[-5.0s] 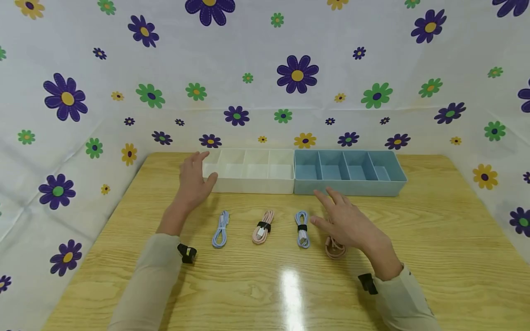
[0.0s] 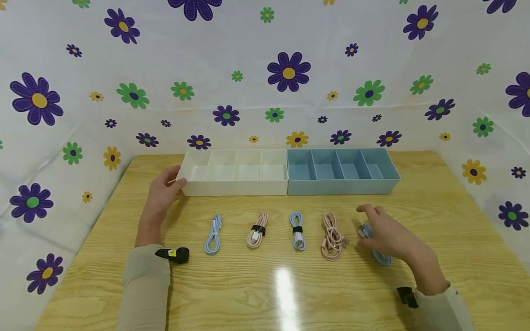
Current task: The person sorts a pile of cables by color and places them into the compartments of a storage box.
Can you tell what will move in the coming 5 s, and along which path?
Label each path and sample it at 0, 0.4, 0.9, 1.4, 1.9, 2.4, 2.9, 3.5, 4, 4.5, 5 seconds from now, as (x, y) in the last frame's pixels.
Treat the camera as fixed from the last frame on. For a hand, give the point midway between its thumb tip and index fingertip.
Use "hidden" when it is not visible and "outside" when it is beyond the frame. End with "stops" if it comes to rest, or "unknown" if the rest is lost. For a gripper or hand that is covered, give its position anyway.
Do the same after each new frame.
light blue cable bundle with white tie: (374, 245) (373, 243) (374, 245) (374, 247) (374, 245) (376, 239) (372, 230) (370, 230) (369, 229) (360, 228) (353, 226)
right hand: (341, 222) (346, 237) (347, 241) (345, 239) (346, 237) (348, 232) (346, 224) (346, 224) (344, 222) (337, 220) (332, 216)

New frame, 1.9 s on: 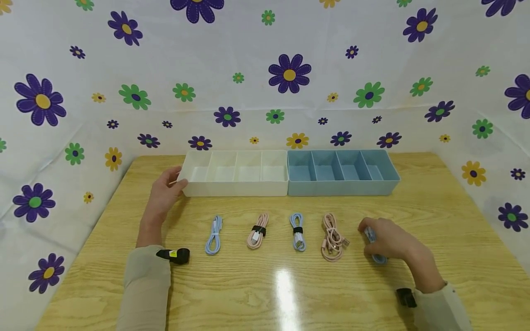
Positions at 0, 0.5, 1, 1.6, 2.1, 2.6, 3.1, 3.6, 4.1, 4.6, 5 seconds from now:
light blue cable bundle with white tie: (374, 246) (376, 240) (372, 231) (370, 230) (369, 229) (360, 229) (353, 226) (346, 223) (338, 222) (330, 220) (323, 215)
right hand: (346, 237) (348, 233) (347, 225) (346, 224) (345, 222) (337, 221) (332, 217) (325, 215) (319, 213) (311, 210) (308, 208)

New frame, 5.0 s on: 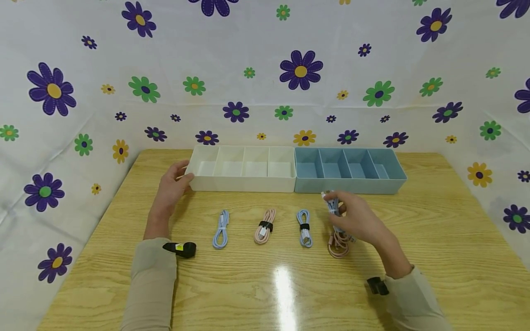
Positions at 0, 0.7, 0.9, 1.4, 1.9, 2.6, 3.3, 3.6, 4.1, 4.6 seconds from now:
light blue cable bundle with white tie: (335, 211) (330, 208) (330, 205) (328, 199) (321, 193) (301, 190) (296, 176) (291, 171) (282, 163) (283, 162)
right hand: (315, 205) (310, 200) (310, 198) (310, 192) (303, 188) (286, 182) (284, 168) (280, 162) (272, 156) (273, 156)

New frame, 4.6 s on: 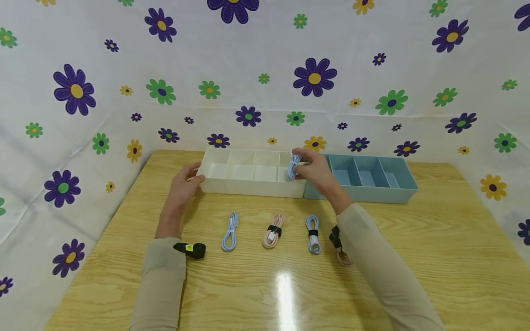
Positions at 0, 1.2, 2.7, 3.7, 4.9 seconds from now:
light blue cable bundle with white tie: (293, 166) (285, 168) stops
right hand: (283, 160) (276, 165) (276, 155) (282, 154) (296, 163)

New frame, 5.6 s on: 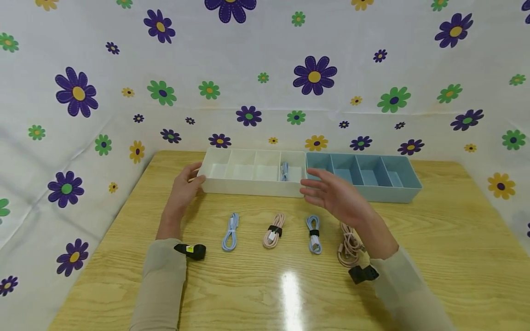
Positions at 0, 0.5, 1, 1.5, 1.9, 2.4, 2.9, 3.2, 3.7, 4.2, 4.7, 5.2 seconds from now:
right hand: (301, 171) (303, 185) (303, 193) (300, 200) (302, 199) (298, 209) (297, 214) (298, 217) (298, 222) (297, 226) (298, 226) (297, 231)

